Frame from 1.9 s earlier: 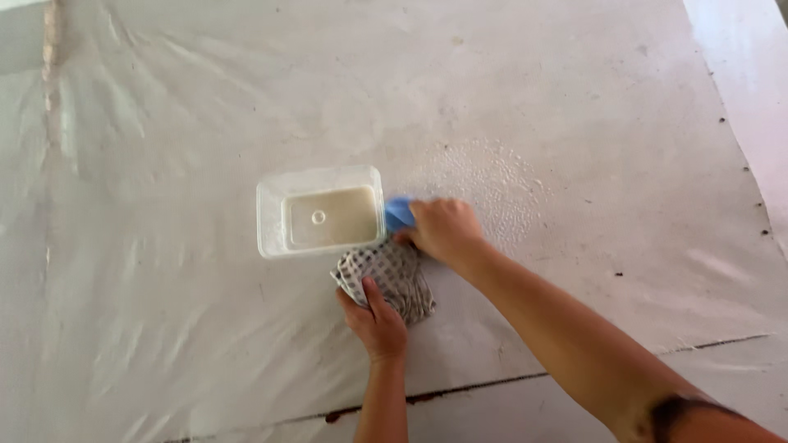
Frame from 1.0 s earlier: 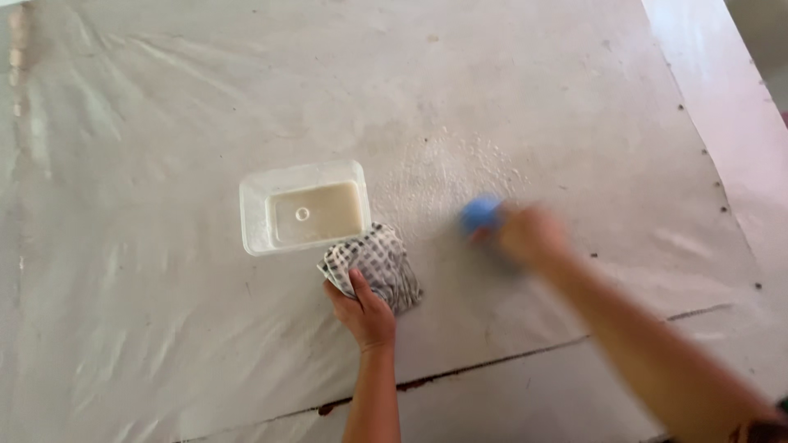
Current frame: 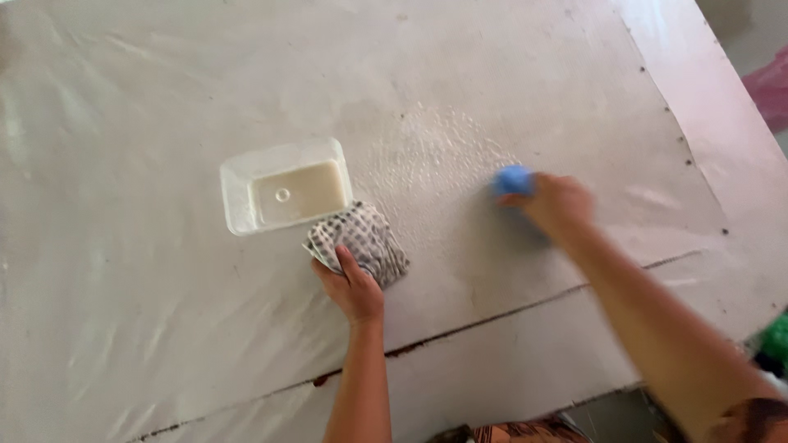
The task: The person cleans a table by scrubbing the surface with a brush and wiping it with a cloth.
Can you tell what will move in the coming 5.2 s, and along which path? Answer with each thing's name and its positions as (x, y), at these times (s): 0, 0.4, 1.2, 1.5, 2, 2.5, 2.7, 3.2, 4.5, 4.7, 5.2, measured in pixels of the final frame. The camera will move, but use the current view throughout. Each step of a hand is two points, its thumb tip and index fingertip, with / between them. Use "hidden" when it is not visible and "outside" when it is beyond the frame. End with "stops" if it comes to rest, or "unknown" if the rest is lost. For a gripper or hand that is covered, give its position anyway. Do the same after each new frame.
blue scrub brush: (527, 196) (553, 236) (529, 245) (447, 279) (487, 265) (524, 226) (546, 162) (505, 156) (519, 193) (417, 269) (431, 273)
left hand: (340, 248)/(328, 241) (339, 245)/(322, 239) (334, 244)/(321, 235) (336, 242)/(322, 233) (336, 248)/(319, 238) (339, 249)/(320, 243) (340, 250)/(321, 243) (341, 250)/(322, 242) (367, 265)/(349, 255) (376, 259)/(349, 243) (361, 275)/(351, 253)
right hand: (496, 200)/(532, 198) (523, 245)/(557, 236) (499, 261)/(530, 243) (430, 302)/(455, 282) (481, 267)/(507, 252) (500, 241)/(526, 228) (515, 161)/(545, 159) (479, 165)/(510, 160) (478, 201)/(518, 196) (405, 284)/(432, 261) (413, 281)/(443, 256)

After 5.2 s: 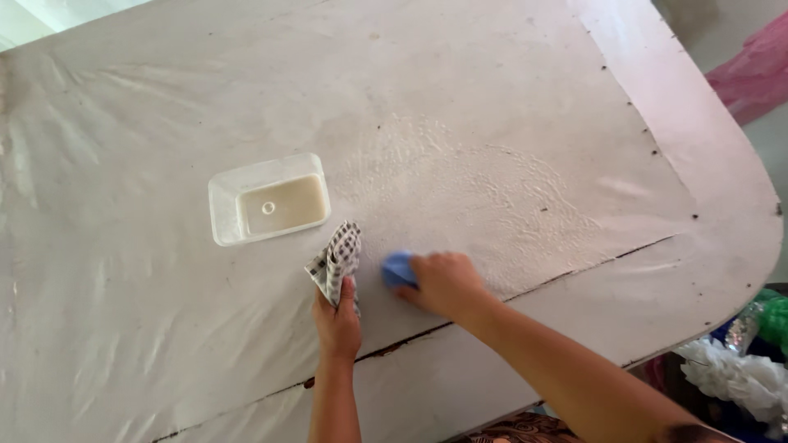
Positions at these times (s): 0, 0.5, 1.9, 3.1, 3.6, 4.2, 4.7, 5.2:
blue scrub brush: (416, 276) (412, 308) (557, 248) (647, 158) (626, 138) (547, 161) (528, 164) (539, 198)
checkered cloth: (336, 262) (331, 264) (473, 218) (497, 204) (498, 204) (493, 209) (454, 225) (297, 301)
left hand: (347, 280)/(337, 260) (338, 279)/(336, 264) (487, 231)/(481, 230) (509, 218)/(501, 207) (511, 216)/(500, 206) (499, 218)/(485, 205) (455, 230)/(448, 213) (316, 314)/(321, 301)
right hand: (399, 285)/(427, 259) (398, 326)/(421, 300) (544, 261)/(563, 239) (614, 166)/(645, 160) (600, 149)/(625, 141) (529, 178)/(552, 164) (506, 177)/(532, 160) (516, 190)/(542, 198)

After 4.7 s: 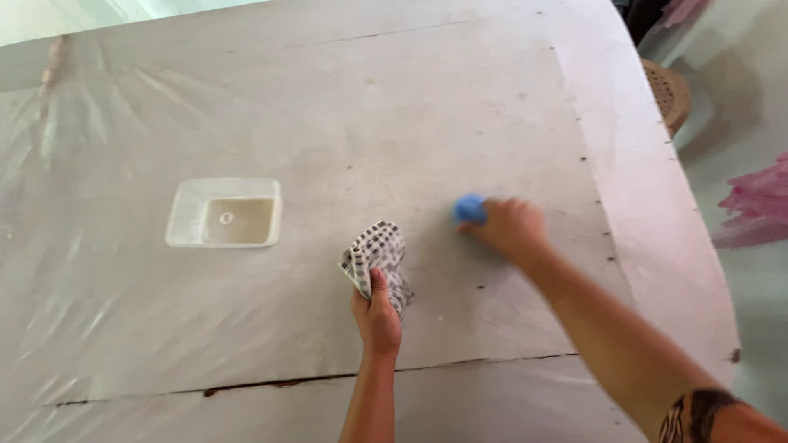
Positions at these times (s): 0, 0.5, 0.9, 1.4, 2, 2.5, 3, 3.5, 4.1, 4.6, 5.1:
blue scrub brush: (485, 219) (479, 255) (479, 276) (485, 273) (492, 272) (478, 273) (469, 280) (475, 263) (515, 270) (523, 278) (495, 262)
checkered cloth: (377, 262) (219, 297) (248, 311) (323, 277) (392, 245) (192, 310) (300, 281) (323, 232) (381, 184) (463, 232) (351, 254)
left hand: (371, 268)/(380, 250) (227, 313)/(244, 302) (293, 323)/(226, 286) (354, 282)/(320, 247) (410, 251)/(387, 220) (206, 311)/(176, 293) (325, 289)/(295, 258) (340, 233)/(311, 207) (399, 196)/(383, 162) (482, 253)/(479, 215) (349, 260)/(341, 231)
right hand: (459, 227)/(493, 216) (456, 243)/(487, 256) (460, 260)/(485, 286) (473, 254)/(491, 277) (481, 256)/(501, 279) (469, 256)/(486, 278) (459, 260)/(474, 280) (465, 244)/(483, 266) (510, 252)/(518, 274) (519, 260)/(530, 284) (491, 242)/(502, 264)

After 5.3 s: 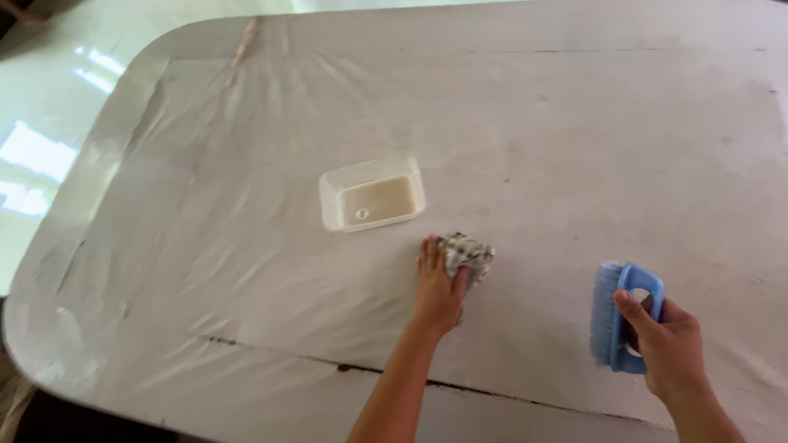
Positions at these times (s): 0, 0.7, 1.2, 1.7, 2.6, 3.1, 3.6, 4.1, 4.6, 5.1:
blue scrub brush: (625, 317) (658, 343) (656, 328) (600, 325) (590, 304) (547, 269) (538, 294) (572, 289) (626, 288) (692, 311)
checkered cloth: (461, 262) (556, 287) (452, 284) (362, 268) (536, 292) (434, 282) (373, 281) (456, 216) (515, 176) (621, 238)
left hand: (467, 265)/(442, 237) (563, 318)/(557, 263) (449, 289)/(441, 256) (372, 274)/(344, 245) (541, 304)/(527, 260) (430, 273)/(438, 265) (407, 298)/(384, 255) (479, 232)/(458, 191) (532, 192)/(528, 157) (645, 269)/(658, 232)
right hand: (621, 295)/(633, 321) (653, 316)/(666, 342) (659, 303)/(665, 327) (598, 301)/(609, 320) (569, 296)/(605, 293) (541, 260)/(565, 242) (530, 283)/(553, 274) (566, 278)/(587, 274) (625, 275)/(642, 274) (695, 299)/(708, 300)

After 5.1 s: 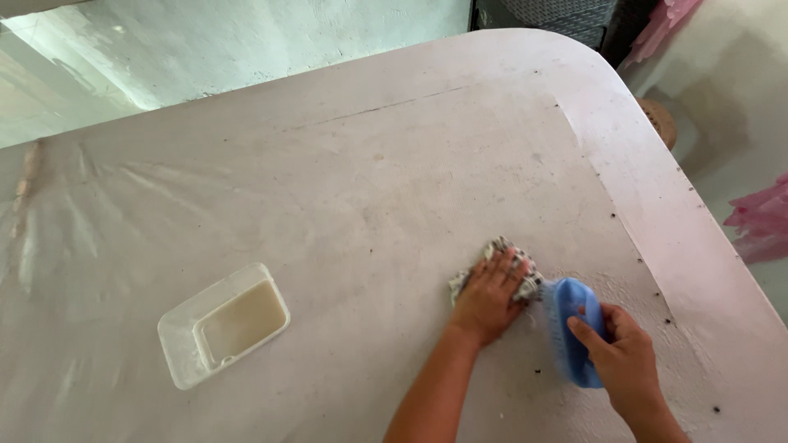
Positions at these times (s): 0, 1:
blue scrub brush: (575, 332) (363, 406)
checkered cloth: (497, 276) (314, 387)
left hand: (526, 301)/(524, 262) (310, 395)/(319, 380)
right hand: (573, 321)/(583, 316) (345, 421)/(368, 387)

